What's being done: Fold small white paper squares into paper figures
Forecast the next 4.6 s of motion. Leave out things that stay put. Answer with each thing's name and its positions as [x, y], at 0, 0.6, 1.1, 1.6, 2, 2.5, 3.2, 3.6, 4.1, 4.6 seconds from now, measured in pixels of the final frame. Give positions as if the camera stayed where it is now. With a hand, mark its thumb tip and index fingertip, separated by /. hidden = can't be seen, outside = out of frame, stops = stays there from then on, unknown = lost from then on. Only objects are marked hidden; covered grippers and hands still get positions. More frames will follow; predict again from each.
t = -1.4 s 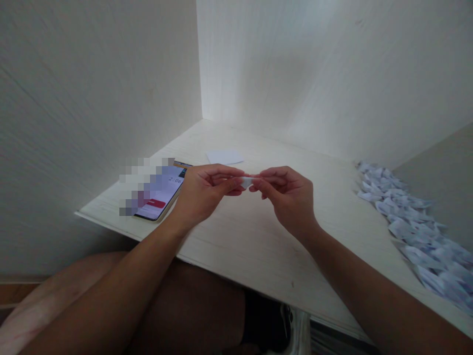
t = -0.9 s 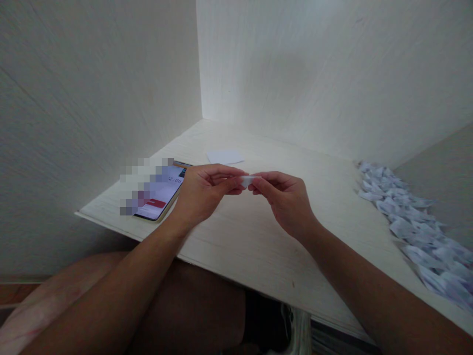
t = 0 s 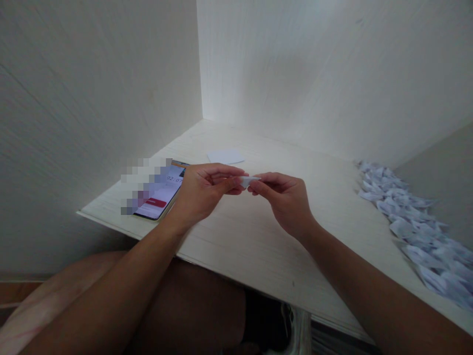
left hand: [250, 178]/[244, 173] [252, 181]/[246, 171] [248, 185]/[244, 174] [249, 186]/[246, 174] [248, 189]/[249, 179] [247, 183]/[246, 176] [244, 183]/[246, 178] [246, 184]/[244, 178] [243, 183]/[240, 174] [247, 181]/[242, 173]
right hand: [248, 183]/[251, 180] [246, 185]/[250, 188] [242, 191]/[246, 192] [245, 187]/[248, 194] [251, 184]/[253, 186] [251, 189]/[249, 184] [253, 181]/[252, 179] [252, 181]/[253, 178] [254, 180]/[255, 177] [260, 176]/[256, 175]

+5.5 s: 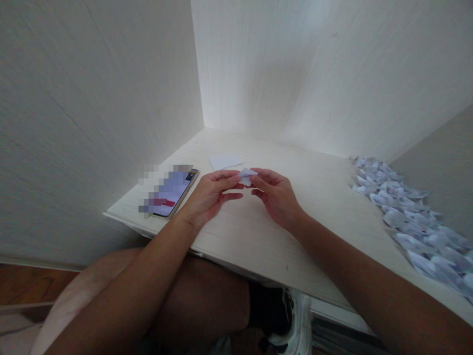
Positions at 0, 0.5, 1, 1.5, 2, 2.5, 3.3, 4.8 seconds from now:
small folded white paper figure: [246, 177] [241, 177] [241, 178] [244, 180] [245, 181] [244, 181] [245, 180] [241, 186]
right hand: [250, 176]/[251, 170] [247, 179]/[248, 178] [245, 182]/[249, 178] [249, 182]/[251, 174] [252, 180]/[254, 171] [250, 180]/[254, 173] [252, 178]/[256, 171] [242, 185]/[242, 183]

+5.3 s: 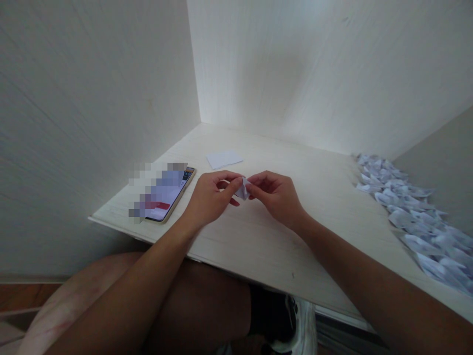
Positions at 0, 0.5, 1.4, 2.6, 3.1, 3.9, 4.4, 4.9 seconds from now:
small folded white paper figure: [242, 188] [244, 190] [245, 185] [262, 153] [263, 156] [264, 157] [261, 157] [259, 159]
left hand: [248, 179]/[248, 181] [250, 183]/[252, 183] [250, 178]/[242, 176] [265, 150]/[258, 151] [262, 156]/[259, 159] [263, 157]/[259, 158] [260, 156]/[257, 159] [256, 157]/[257, 158]
right hand: [242, 185]/[246, 184] [240, 187]/[247, 188] [241, 193]/[246, 185] [265, 154]/[266, 152] [264, 156]/[264, 156] [267, 157]/[266, 155] [262, 160]/[264, 158] [261, 158]/[262, 161]

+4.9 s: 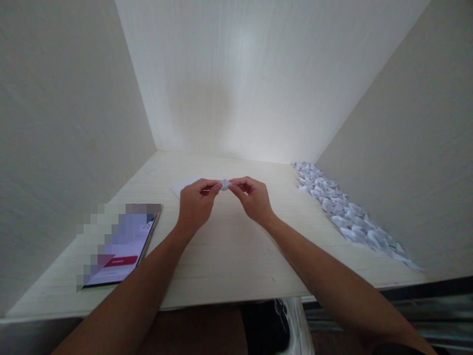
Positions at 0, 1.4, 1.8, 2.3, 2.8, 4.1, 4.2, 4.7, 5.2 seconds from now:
left hand: [222, 183]/[223, 183] [226, 184]/[223, 182] [226, 184]/[220, 183] [224, 186]/[217, 176] [220, 180]/[220, 174] [223, 192]/[219, 184] [219, 188]/[216, 183] [224, 190]/[222, 189] [219, 186]/[218, 187]
right hand: [226, 185]/[228, 185] [228, 187]/[230, 185] [226, 189]/[228, 185] [226, 187]/[229, 187] [234, 187]/[229, 190] [222, 193]/[228, 193] [222, 193]/[228, 192] [224, 188]/[226, 189] [226, 192]/[228, 185]

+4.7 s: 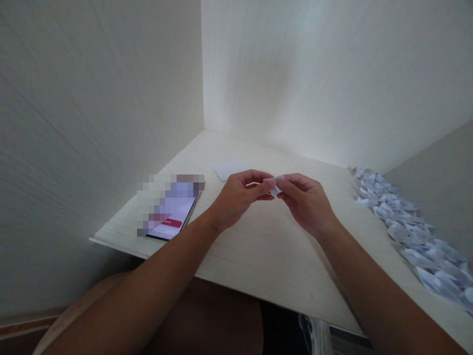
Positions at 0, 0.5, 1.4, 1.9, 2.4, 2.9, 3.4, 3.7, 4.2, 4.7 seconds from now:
left hand: [281, 181]/[273, 180] [276, 175]/[270, 177] [276, 172]/[272, 174] [273, 169]/[270, 173] [272, 171]/[274, 171] [273, 169]/[277, 169] [272, 174]/[276, 172] [273, 173]/[273, 169] [271, 170]/[268, 165] [267, 172]/[263, 166]

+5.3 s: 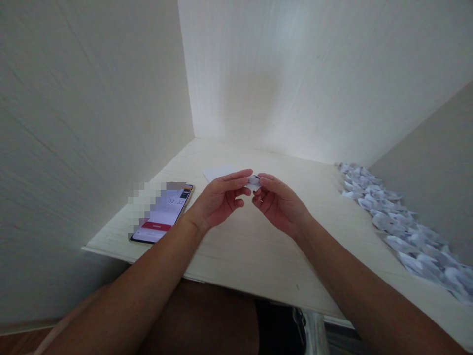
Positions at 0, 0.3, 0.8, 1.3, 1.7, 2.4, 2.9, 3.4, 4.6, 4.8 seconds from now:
left hand: [249, 180]/[250, 171] [248, 181]/[250, 174] [254, 183]/[251, 173] [253, 184]/[252, 174] [254, 181]/[252, 175] [253, 187]/[252, 173] [253, 187]/[248, 176] [254, 185]/[244, 175] [250, 186]/[245, 179] [251, 187]/[246, 181]
right hand: [259, 177]/[259, 175] [260, 181]/[259, 176] [258, 182]/[258, 177] [257, 183]/[256, 177] [258, 182]/[257, 178] [256, 182]/[258, 178] [253, 189]/[254, 178] [249, 190]/[251, 179] [247, 194]/[249, 180] [247, 194]/[249, 181]

